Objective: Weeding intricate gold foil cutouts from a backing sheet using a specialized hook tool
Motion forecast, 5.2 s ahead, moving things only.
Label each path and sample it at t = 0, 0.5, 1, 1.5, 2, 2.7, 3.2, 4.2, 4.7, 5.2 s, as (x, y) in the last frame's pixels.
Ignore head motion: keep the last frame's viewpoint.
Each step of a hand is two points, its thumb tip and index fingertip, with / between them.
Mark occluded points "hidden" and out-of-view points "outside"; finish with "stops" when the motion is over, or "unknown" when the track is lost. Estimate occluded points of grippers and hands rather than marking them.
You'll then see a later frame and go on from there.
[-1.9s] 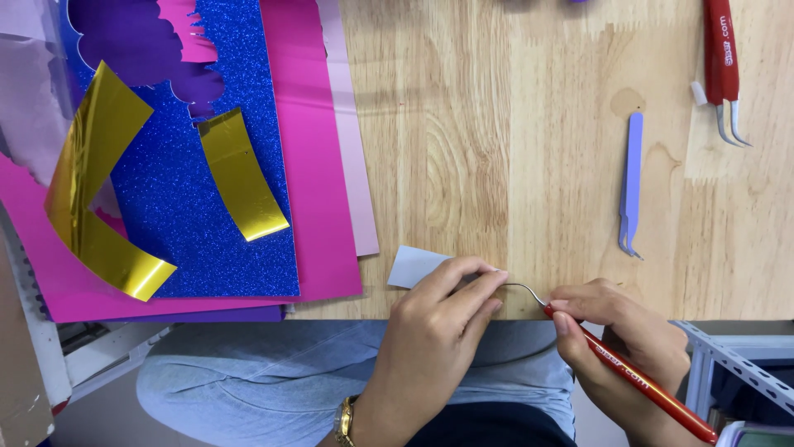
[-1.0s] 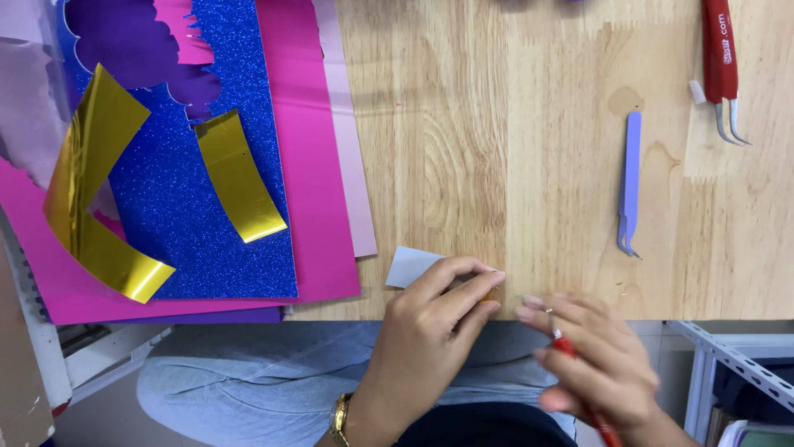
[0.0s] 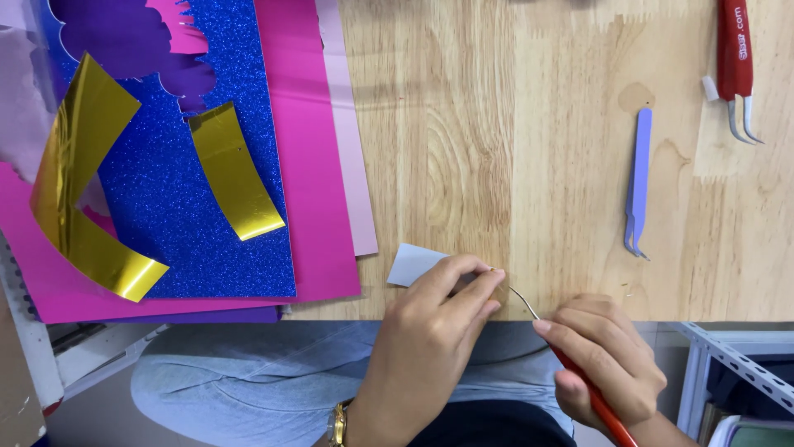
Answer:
red-handled weeding hook: (588, 387) (590, 378) (564, 374) (554, 368) (557, 364) (568, 366) (577, 368) (541, 373) stops
gold foil strip with pale backing: (428, 267) (422, 266) (426, 262) (427, 261) (435, 260) (452, 267) (455, 265) (451, 261) stops
left hand: (494, 299)/(501, 275) (493, 297)/(499, 274) (493, 294)/(499, 267) (495, 292)/(495, 263) (511, 304)/(498, 256) (506, 293)/(496, 289) (502, 298)/(492, 291) (491, 286)/(486, 286) (483, 284)/(481, 287) (479, 279)/(474, 282)
right hand: (564, 376)/(543, 325) (534, 331)/(556, 340) (540, 314)/(541, 343) (541, 312)/(542, 351) (552, 315)/(554, 349) (564, 323)/(567, 348) (572, 330)/(573, 345) (528, 337)/(540, 350) (534, 326)/(534, 359) (536, 325)/(538, 360)

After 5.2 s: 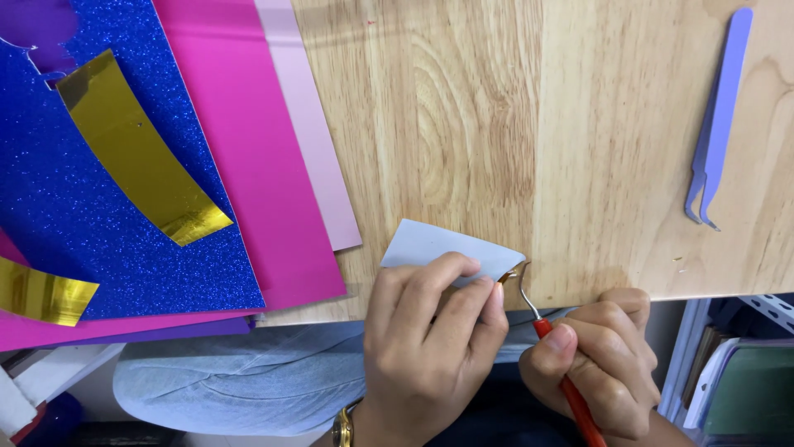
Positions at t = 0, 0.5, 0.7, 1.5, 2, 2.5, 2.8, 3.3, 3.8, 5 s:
red-handled weeding hook: (569, 389) (583, 390) (579, 387) (598, 393) (703, 393) (615, 362) (600, 354) (605, 357) (580, 345) (595, 350)
gold foil strip with pale backing: (452, 248) (455, 246) (453, 244) (450, 246) (466, 253) (494, 244) stops
left hand: (493, 277)/(487, 282) (500, 278)/(494, 284) (493, 274)/(487, 282) (493, 281)/(485, 290) (517, 295)/(508, 298) (494, 300)/(501, 306) (490, 302)/(501, 301) stops
right hand: (566, 324)/(569, 366) (580, 336)/(579, 362) (569, 333)/(575, 359) (577, 338)/(585, 365) (703, 409)/(691, 368) (609, 368)/(616, 363) (595, 356)/(573, 339) (600, 359)/(578, 332) (591, 343)/(572, 344) (605, 349)/(583, 346)

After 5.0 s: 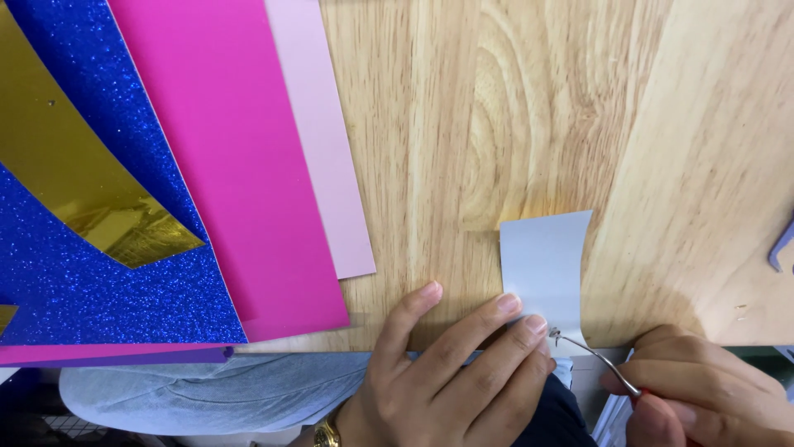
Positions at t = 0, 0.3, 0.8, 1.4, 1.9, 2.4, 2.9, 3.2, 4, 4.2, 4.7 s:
red-handled weeding hook: (643, 399) (645, 400) (641, 399) (658, 419) (694, 418) outside (648, 443) (639, 431) (610, 423) stops
gold foil strip with pale backing: (543, 279) (545, 279) (543, 277) (542, 276) (545, 280) (544, 283) (542, 282) (516, 295) (514, 291) stops
left hand: (540, 357)/(547, 354) (543, 351)/(549, 354) (542, 361)/(546, 353) (536, 353)/(546, 353) (539, 357)/(544, 356) (558, 354)/(559, 353) (585, 363)/(567, 352) (597, 336)/(579, 341) (575, 335)/(589, 307) (583, 343)/(589, 312) (570, 336)/(577, 308)
right hand: (658, 402)/(627, 391) (660, 403)/(632, 400) (649, 390)/(620, 398) (640, 395)/(626, 395) (714, 412)/(645, 391) (653, 426)/(689, 441) (603, 398)/(647, 424) (603, 403)/(635, 400) (578, 379)/(613, 392) (578, 381)/(608, 394) (577, 380)/(606, 394)

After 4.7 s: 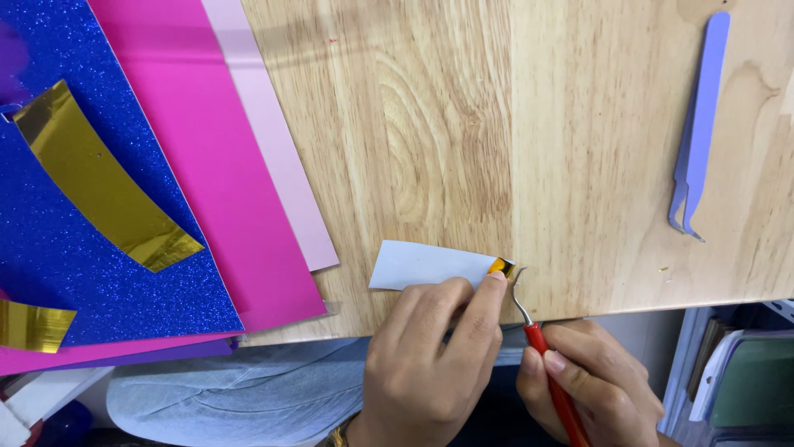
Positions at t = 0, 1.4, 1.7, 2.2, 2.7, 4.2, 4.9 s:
red-handled weeding hook: (555, 387) (565, 387) (599, 394) (603, 394) outside outside outside
gold foil strip with pale backing: (439, 267) (442, 265) (452, 269) (458, 267) outside (566, 361) outside
gold foil strip with pale backing: (102, 180) (102, 180) (102, 180) (102, 180) (102, 180) (102, 180) (125, 186)
left hand: (488, 299)/(496, 278) (489, 291)/(492, 268) (528, 314)/(500, 288) (531, 328)/(515, 301) outside outside/(214, 423) (184, 242)/outside
right hand: (528, 352)/(547, 358) (540, 353)/(562, 359) (583, 361)/(604, 361) (596, 362)/(614, 362) outside/(654, 438) (628, 404)/(665, 433) outside

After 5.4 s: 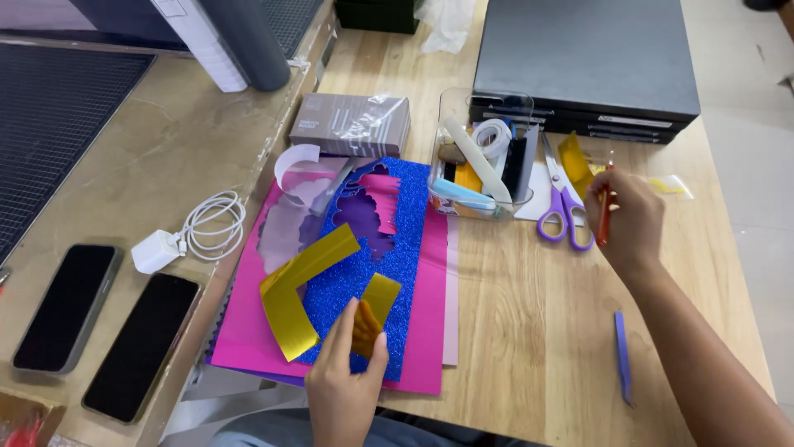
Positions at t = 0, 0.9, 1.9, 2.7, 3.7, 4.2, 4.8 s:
red-handled weeding hook: (605, 211) (555, 340) (527, 329) stops
gold foil strip with pale backing: (373, 310) (489, 357) outside outside outside outside outside
left hand: (382, 338)/(352, 300) (481, 378)/(453, 339) outside outside outside outside outside
right hand: (596, 193)/(595, 194) (553, 332)/(536, 322) outside outside outside outside outside

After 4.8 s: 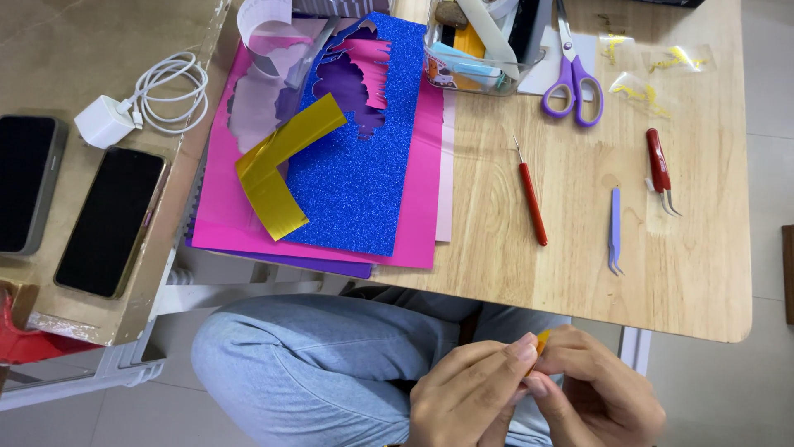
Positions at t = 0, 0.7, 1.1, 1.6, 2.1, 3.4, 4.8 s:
red-handled weeding hook: (532, 200) (540, 184) (621, 242) (602, 264) (553, 268) (547, 238) (550, 235)
gold foil strip with pale backing: (538, 348) (461, 261) (481, 250) (480, 258) stops
left hand: (527, 373)/(532, 347) (506, 276)/(507, 279) (514, 268)/(512, 267) (504, 280)/(508, 276) (500, 272)/(507, 272) (505, 268)/(507, 270) (507, 268)/(507, 273)
right hand: (526, 372)/(531, 369) (529, 176)/(539, 177) (637, 219)/(633, 203) (572, 282)/(581, 276) (541, 293)/(550, 281) (529, 265)/(549, 268) (533, 265)/(562, 265)

